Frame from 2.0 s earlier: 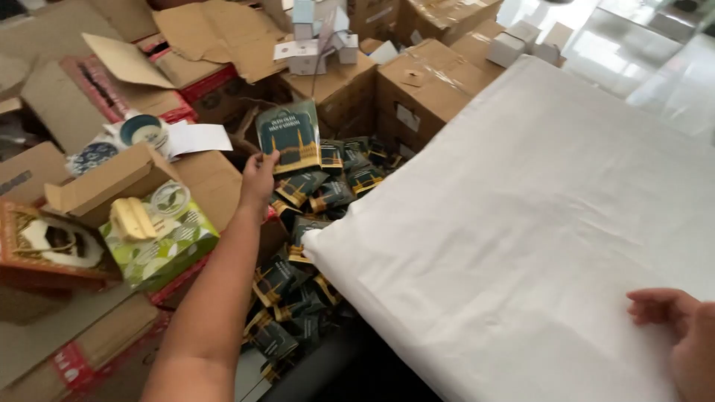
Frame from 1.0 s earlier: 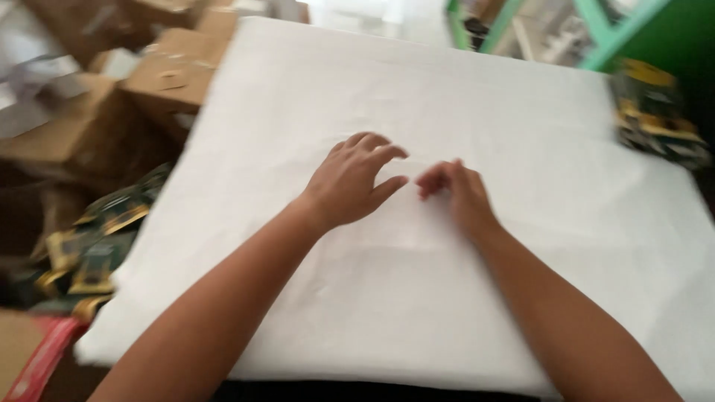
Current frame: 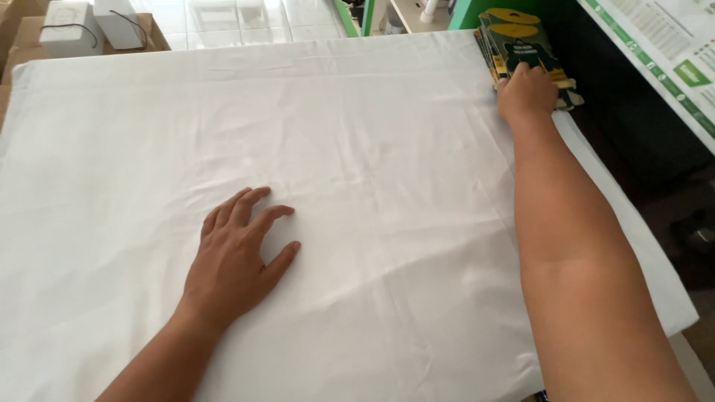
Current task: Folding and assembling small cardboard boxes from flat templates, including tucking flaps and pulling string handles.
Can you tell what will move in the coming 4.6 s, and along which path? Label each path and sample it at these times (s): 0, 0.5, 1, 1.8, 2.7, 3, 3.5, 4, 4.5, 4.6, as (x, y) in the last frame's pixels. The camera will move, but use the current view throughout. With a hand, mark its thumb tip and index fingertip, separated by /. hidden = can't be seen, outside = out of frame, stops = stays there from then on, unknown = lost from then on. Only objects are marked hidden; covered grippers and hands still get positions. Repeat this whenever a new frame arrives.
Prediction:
green and gold gift box template: (523, 51) (520, 51) (277, 90) (220, 230) (214, 195) (225, 200) (219, 202) (206, 230) (190, 269) (190, 272)
left hand: (293, 244)/(289, 213) (290, 246)/(286, 217) (187, 196)/(203, 166) (181, 195)/(194, 193) (205, 213)/(201, 194) (253, 232)/(191, 169) (282, 246)/(188, 165) (299, 254)/(217, 177) (222, 247)/(209, 209) (223, 252)/(216, 217)
right hand: (503, 77)/(522, 75) (521, 83)/(530, 73) (344, 88)/(349, 76) (266, 199)/(275, 138) (283, 193)/(272, 170) (284, 222)/(271, 153) (284, 249)/(270, 165) (257, 221)/(253, 174) (258, 229)/(251, 192) (258, 233)/(248, 193)

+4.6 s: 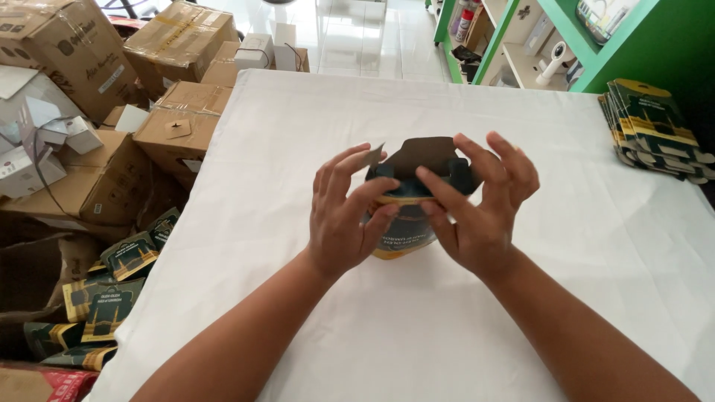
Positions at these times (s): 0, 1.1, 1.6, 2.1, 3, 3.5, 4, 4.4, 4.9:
left hand: (397, 209)/(396, 184) (405, 223)/(412, 189) (412, 231)/(410, 206) (410, 231)/(411, 214) (363, 193)/(360, 142) (403, 241)/(412, 198) (405, 244)/(421, 205) (414, 242)/(424, 208) (411, 236)/(412, 207)
right hand: (424, 202)/(420, 173) (411, 242)/(456, 189) (422, 227)/(424, 192) (428, 225)/(421, 206) (435, 211)/(459, 196) (432, 206)/(415, 204) (417, 224)/(429, 212) (422, 221)/(430, 203) (422, 216)/(421, 205)

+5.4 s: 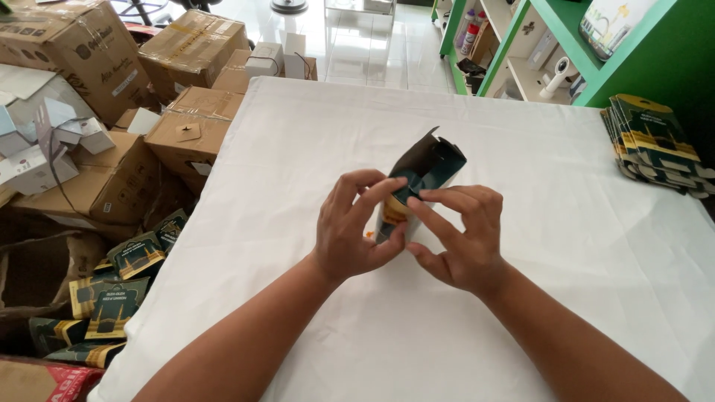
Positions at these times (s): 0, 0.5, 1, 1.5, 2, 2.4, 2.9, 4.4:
green and gold gift box template: (416, 188) (422, 182) (431, 193) (433, 197) (434, 198) (434, 201) (429, 199) (419, 193)
left hand: (408, 223)/(402, 182) (386, 196)/(384, 166) (400, 206)/(399, 196) (411, 219)/(409, 199) (410, 223)/(411, 206) (409, 223)/(411, 212) (412, 222)/(411, 204) (380, 208)/(386, 199)
right hand: (407, 246)/(408, 204) (432, 211)/(440, 189) (421, 202)/(427, 190) (427, 198)/(435, 204) (429, 202)/(439, 208) (425, 196)/(438, 212) (428, 196)/(442, 209) (417, 201)/(399, 195)

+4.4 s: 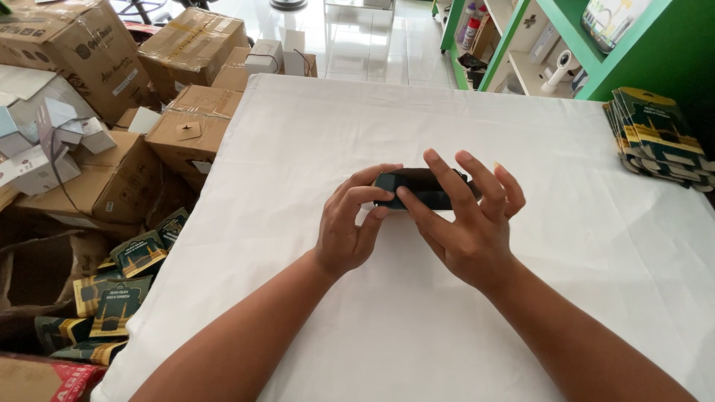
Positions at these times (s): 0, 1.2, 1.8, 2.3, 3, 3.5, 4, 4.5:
green and gold gift box template: (419, 190) (400, 194) (406, 199) (403, 194) (398, 190) (408, 180) stops
left hand: (380, 205)/(386, 196) (398, 213)/(402, 199) (408, 218)/(411, 208) (412, 212)/(413, 201) (402, 201)/(400, 209) (386, 188)/(382, 157) (387, 184)/(393, 170) (381, 182)/(382, 165)
right hand: (418, 198)/(400, 192) (425, 212)/(421, 177) (430, 203)/(433, 184) (423, 209)/(418, 181) (413, 214)/(417, 184) (443, 191)/(445, 156) (437, 193)/(423, 173) (441, 191)/(440, 171)

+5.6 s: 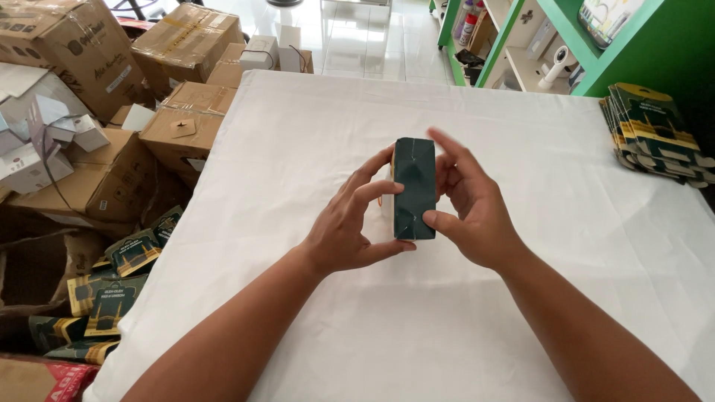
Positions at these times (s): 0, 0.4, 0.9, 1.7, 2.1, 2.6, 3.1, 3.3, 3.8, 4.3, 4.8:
green and gold gift box template: (412, 190) (424, 210) (408, 183) (412, 190) (411, 191) (412, 195) (410, 183) (412, 182) (408, 179) (408, 179) (411, 188)
left hand: (419, 246)/(402, 188) (424, 259)/(424, 213) (417, 235)/(400, 178) (415, 232)/(409, 195) (412, 230)/(411, 197) (418, 236)/(416, 201) (397, 193)/(359, 131) (394, 192)/(361, 134) (390, 188)/(358, 134) (390, 186)/(374, 145) (398, 212)/(386, 185)
right hand: (425, 215)/(434, 133) (453, 174)/(441, 161) (426, 203)/(429, 140) (422, 191)/(437, 162) (422, 192)/(426, 171) (427, 192)/(429, 167) (427, 196)/(455, 128) (431, 197)/(466, 126) (429, 195)/(465, 130) (428, 192)/(452, 147) (431, 209)/(438, 190)

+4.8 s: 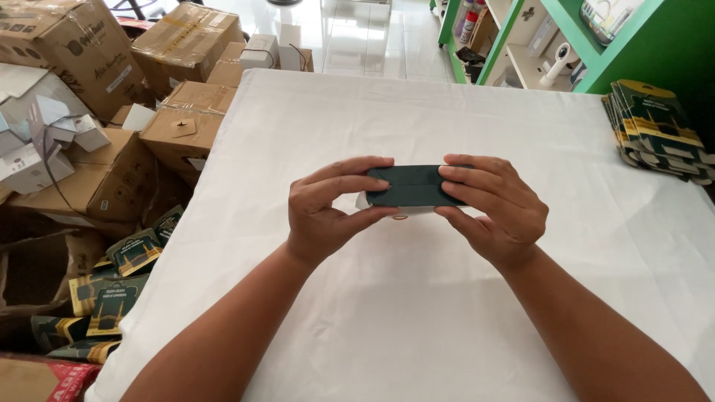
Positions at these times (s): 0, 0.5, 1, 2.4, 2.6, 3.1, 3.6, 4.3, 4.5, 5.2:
green and gold gift box template: (413, 188) (405, 142) (426, 141) (407, 161) (403, 164) (398, 167) stops
left hand: (400, 211)/(388, 184) (378, 178)/(351, 134) (413, 210)/(381, 175) (419, 180)/(375, 140) (416, 187)/(377, 148) (414, 189)/(382, 152) (413, 190)/(381, 154) (401, 176)/(391, 142) stops
right hand: (434, 209)/(440, 189) (420, 240)/(427, 215) (437, 167)/(438, 151) (422, 180)/(441, 144) (425, 166)/(420, 142) (388, 162)/(397, 124) (386, 177)/(414, 154) (401, 171)/(423, 156) (406, 162)/(423, 138) (416, 161)/(417, 138)

